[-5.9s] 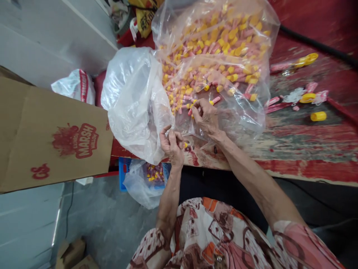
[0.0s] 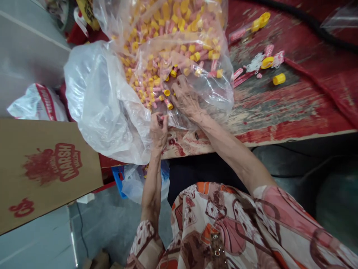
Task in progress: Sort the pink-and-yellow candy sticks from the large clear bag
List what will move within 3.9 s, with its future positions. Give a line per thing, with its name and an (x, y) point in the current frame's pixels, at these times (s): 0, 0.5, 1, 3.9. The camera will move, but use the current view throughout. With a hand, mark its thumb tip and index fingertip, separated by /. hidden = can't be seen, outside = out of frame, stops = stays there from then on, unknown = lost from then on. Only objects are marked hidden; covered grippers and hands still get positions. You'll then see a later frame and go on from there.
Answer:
left hand: (165, 114)/(161, 115) (164, 114)/(160, 117) (147, 113)/(154, 116) unknown

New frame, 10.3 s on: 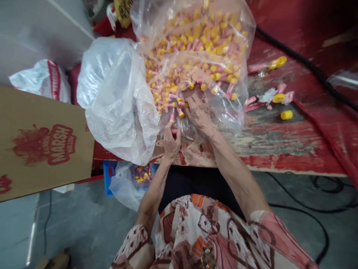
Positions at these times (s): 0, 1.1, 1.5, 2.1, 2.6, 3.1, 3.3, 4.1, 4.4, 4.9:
pink-and-yellow candy stick: (172, 117) (187, 127) (191, 132) (190, 137) (187, 140) (190, 138) (195, 135) (184, 141) (185, 141) (187, 139)
left hand: (179, 127)/(174, 121) (184, 130)/(183, 123) (168, 129)/(168, 127) (171, 140)/(174, 137) (174, 137)/(179, 130) (175, 138)/(178, 128) (176, 138)/(180, 128) (141, 172)/(142, 168) (164, 136)/(166, 129) (176, 126)/(177, 123)
right hand: (186, 105)/(184, 106) (183, 129)/(189, 127) (185, 133)/(188, 131) (186, 139)/(190, 135) (180, 143)/(192, 139) (182, 141)/(195, 135) (187, 138)/(199, 133) (181, 143)/(186, 139) (182, 143)/(185, 139) (187, 141)/(190, 137)

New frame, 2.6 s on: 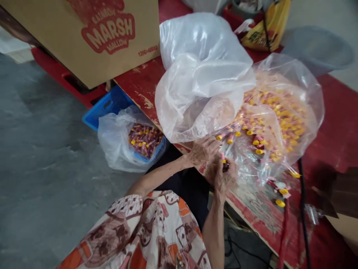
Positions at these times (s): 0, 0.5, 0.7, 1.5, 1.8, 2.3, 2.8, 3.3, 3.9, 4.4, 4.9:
pink-and-yellow candy stick: (223, 158) (225, 159) (232, 162) (217, 157) (217, 157) (219, 157) stops
left hand: (216, 148)/(219, 146) (216, 149)/(223, 145) (213, 149)/(220, 145) (153, 139)/(156, 136) (207, 138)/(211, 135) (215, 139)/(216, 138) (210, 144)/(220, 137) (211, 145)/(215, 144) (214, 146)/(216, 140) (214, 147)/(219, 142) (215, 148)/(221, 145)
right hand: (223, 158)/(221, 160) (224, 157)/(224, 160) (230, 160)/(230, 162) (219, 157)/(216, 155) (219, 157)/(215, 154) (223, 160)/(219, 157) stops

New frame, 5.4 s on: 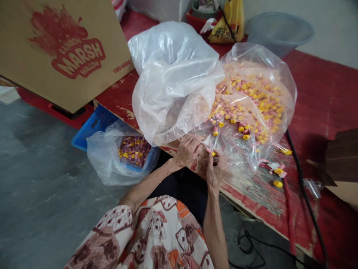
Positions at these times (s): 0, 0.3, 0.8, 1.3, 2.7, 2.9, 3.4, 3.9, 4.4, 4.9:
pink-and-yellow candy stick: (211, 152) (211, 152) (212, 152) (212, 153) (212, 153) (214, 153) (209, 152) (206, 154) (206, 149) (202, 150)
left hand: (199, 145)/(203, 141) (197, 145)/(201, 141) (197, 145)/(201, 139) (195, 150)/(201, 145) (165, 127)/(169, 124) (167, 131)/(168, 128) (197, 142)/(198, 139) (207, 152)/(203, 151) (206, 148)/(202, 147) (204, 148)/(200, 147)
right hand: (213, 153)/(211, 151) (213, 153)/(211, 151) (213, 153)/(210, 151) (212, 152)/(212, 152) (214, 153)/(213, 152) (213, 154)/(213, 152) (211, 154)/(210, 151) (206, 154)/(205, 151) (209, 155)/(204, 151) (208, 155)/(202, 150)

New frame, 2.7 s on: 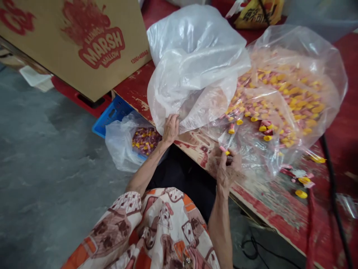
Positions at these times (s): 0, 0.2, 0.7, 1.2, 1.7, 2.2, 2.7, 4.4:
pink-and-yellow candy stick: (225, 150) (227, 150) (222, 149) (218, 151) (218, 146) (214, 147) hidden hidden
left hand: (177, 120)/(181, 117) (179, 124)/(180, 121) (209, 138)/(210, 135) (219, 149)/(215, 147) (219, 144)/(214, 143) (217, 144)/(212, 143) (218, 149)/(222, 150) (218, 155)/(222, 152)
right hand: (227, 150)/(225, 149) (226, 151)/(226, 149) (224, 151)/(222, 148) (218, 151)/(217, 148) (222, 152)/(216, 148) (220, 152)/(214, 146) (231, 155)/(228, 146) (219, 155)/(220, 153)

